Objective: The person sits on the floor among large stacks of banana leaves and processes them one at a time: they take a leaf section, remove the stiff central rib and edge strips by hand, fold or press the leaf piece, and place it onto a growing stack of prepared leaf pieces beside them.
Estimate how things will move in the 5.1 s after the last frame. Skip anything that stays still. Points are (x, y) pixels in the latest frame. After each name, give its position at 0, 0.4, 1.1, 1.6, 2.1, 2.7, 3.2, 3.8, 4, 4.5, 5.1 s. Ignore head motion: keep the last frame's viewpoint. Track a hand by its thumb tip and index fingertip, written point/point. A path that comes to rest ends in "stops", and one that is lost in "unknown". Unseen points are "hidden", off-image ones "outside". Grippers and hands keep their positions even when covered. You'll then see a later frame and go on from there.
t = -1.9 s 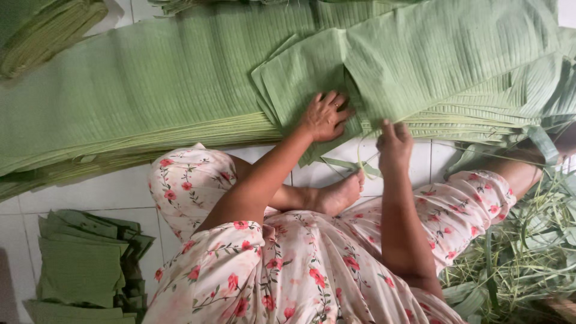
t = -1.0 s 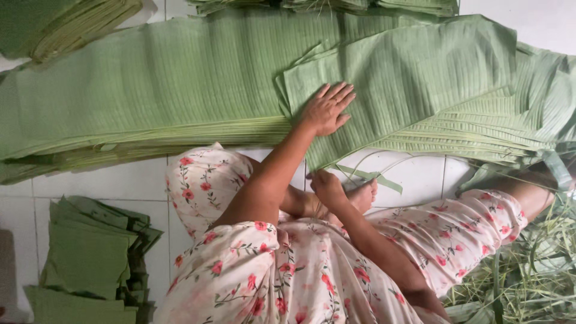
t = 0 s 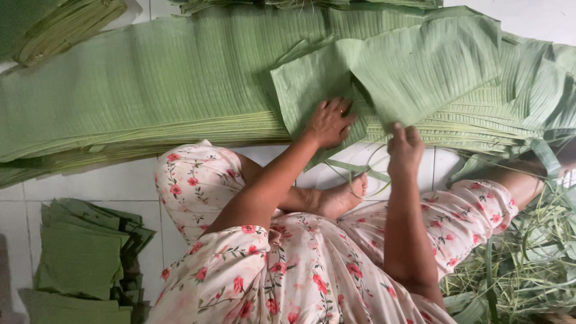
banana leaf section: (421, 70) (382, 101) (363, 83) (374, 73) (401, 106) (321, 116) hidden hidden hidden hidden hidden
stack of square banana leaf pieces: (311, 95) (311, 95) (311, 95) (311, 95) (311, 95) (311, 95) (311, 95) (311, 95) (312, 106) (314, 106) (345, 83)
left hand: (348, 131)/(356, 115) (335, 58)/(322, 31) (334, 107)/(340, 86) (340, 120)/(349, 109) (343, 109)/(345, 80) (335, 112)/(337, 87) (334, 118)/(343, 100) (336, 119)/(343, 97) (323, 110)/(316, 102) (298, 115)/(289, 119) (305, 116)/(302, 106)
right hand: (397, 123)/(396, 126) (358, 172)/(353, 180) (405, 196)/(404, 198) (369, 110)/(368, 119) (410, 159)/(403, 157) (318, 179)/(317, 181) (391, 123)/(392, 120) (524, 161)/(524, 167) unknown

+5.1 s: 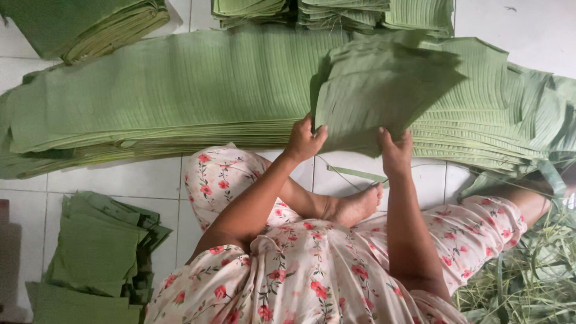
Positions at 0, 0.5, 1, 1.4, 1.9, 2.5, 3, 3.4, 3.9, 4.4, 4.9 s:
stack of square banana leaf pieces: (378, 92) (355, 109) (261, 11) outside outside (259, 8) (259, 8) (259, 8) hidden hidden hidden
bunch of long banana leaves: (261, 79) (261, 79) (261, 79) (261, 79) (261, 79) (315, 87) (325, 105) (360, 109) (403, 114) stops
long banana leaf: hidden hidden hidden hidden hidden hidden (328, 106) (368, 106) (423, 106) (423, 107) (408, 108)
left hand: (324, 128)/(321, 119) (319, 130)/(315, 117) (235, 35)/(226, 19) outside (268, 22)/(276, 4) (314, 139)/(316, 106) (315, 167)/(332, 132) (330, 151)/(334, 129) (330, 136)/(329, 127) (316, 116)/(309, 113) (283, 102)/(274, 93)
right hand: (377, 130)/(377, 124) (368, 133)/(371, 124) (373, 138)/(368, 133) (382, 149)/(374, 144) (393, 150)/(383, 143) (437, 103)/(429, 102) unknown

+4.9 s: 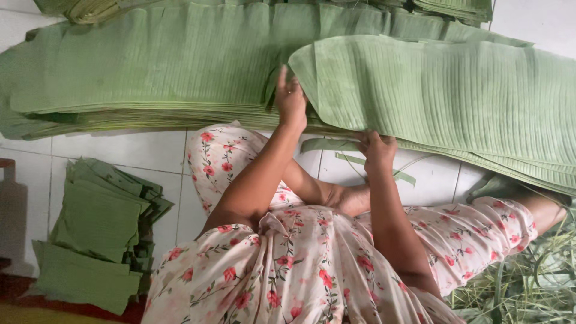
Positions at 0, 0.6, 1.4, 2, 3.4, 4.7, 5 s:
long banana leaf: (432, 95) (436, 92) (430, 81) (466, 85) (448, 78) (430, 80) (434, 80)
left hand: (298, 77)/(289, 67) (337, 105)/(342, 91) (352, 109)/(360, 92) (357, 121)/(365, 101) (360, 123)/(369, 103) (319, 59)/(308, 36) (357, 118)/(367, 100)
right hand: (370, 131)/(371, 126) (391, 134)/(388, 131) (343, 136)/(337, 139) (408, 145)/(404, 142) (410, 131)/(406, 132) (343, 144)/(336, 151) (352, 144)/(344, 147)

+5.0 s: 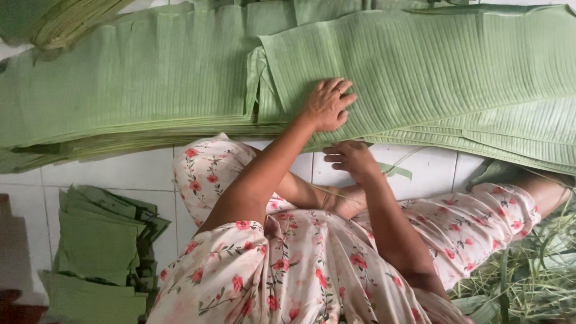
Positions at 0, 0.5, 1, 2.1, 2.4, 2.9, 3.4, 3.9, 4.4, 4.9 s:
long banana leaf: (423, 67) (455, 66) (497, 104) (418, 76) (443, 96) (431, 110) (371, 79) (391, 76) (440, 141) (384, 100)
left hand: (347, 114)/(355, 94) (349, 117)/(353, 90) (345, 117)/(344, 86) (349, 118)/(357, 98) (349, 118)/(352, 90) (341, 95)/(340, 74) (345, 101)/(348, 79) (348, 116)/(357, 95) (351, 116)/(356, 90) (297, 58)/(307, 47)
right hand: (344, 141)/(337, 144) (403, 127)/(401, 120) (473, 185)/(471, 183) (402, 123)/(398, 125) (411, 148)/(407, 148) (426, 179)/(423, 184) (335, 143)/(331, 146) (393, 121)/(389, 121) (443, 179)/(440, 187) (354, 148)/(356, 156)

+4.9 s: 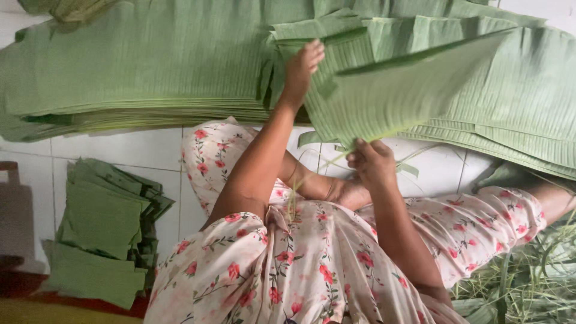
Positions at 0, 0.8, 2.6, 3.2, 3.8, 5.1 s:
long banana leaf: (396, 95) (334, 82) hidden hidden hidden hidden
stack of square banana leaf pieces: (328, 59) (328, 59) (347, 91) (338, 91) (409, 102) outside
rounded banana leaf end piece: hidden hidden hidden hidden (333, 71) (336, 89)
left hand: (312, 47)/(322, 37) (350, 110)/(362, 88) (318, 89)/(307, 89) (317, 99)/(316, 100) (326, 104)/(321, 90) (320, 91)/(298, 55)
right hand: (361, 142)/(362, 150) (386, 103)/(382, 103) (564, 143)/(558, 131) (373, 113)/(370, 112) (413, 152)/(417, 144) outside

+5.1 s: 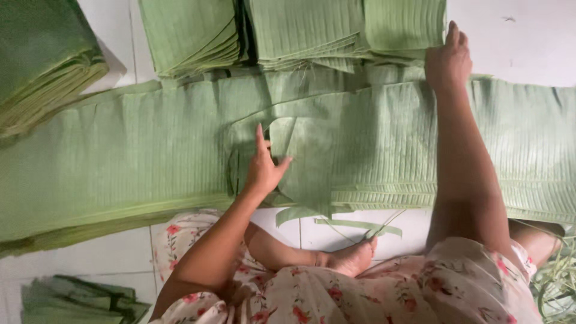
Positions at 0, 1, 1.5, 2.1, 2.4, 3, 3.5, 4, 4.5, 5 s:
rounded banana leaf end piece: (304, 162) (28, 271) outside outside stops
long banana leaf: (414, 135) (414, 135) (414, 135) (403, 117) (392, 115) (437, 121) (433, 122) (439, 129) (427, 132) (420, 130)
narrow banana leaf scrap: hidden hidden hidden (235, 151) (235, 151) (308, 146) (309, 170) (282, 170) (558, 261) (558, 261)
left hand: (289, 159)/(260, 127) (46, 286)/(29, 279) outside (305, 170)/(304, 153) (309, 181)/(310, 156) (313, 166)/(308, 153) (307, 157)/(300, 151) (263, 126)/(258, 121) (336, 175)/(344, 166) (338, 180)/(343, 167)
right hand: (435, 49)/(450, 22) (337, 160)/(334, 165) (341, 166)/(334, 164) (380, 166)/(373, 159) (382, 160)/(380, 162) (393, 175)/(389, 174) (338, 182)/(335, 185) (333, 200)/(330, 204) (329, 198)/(322, 200) (365, 185)/(363, 194)

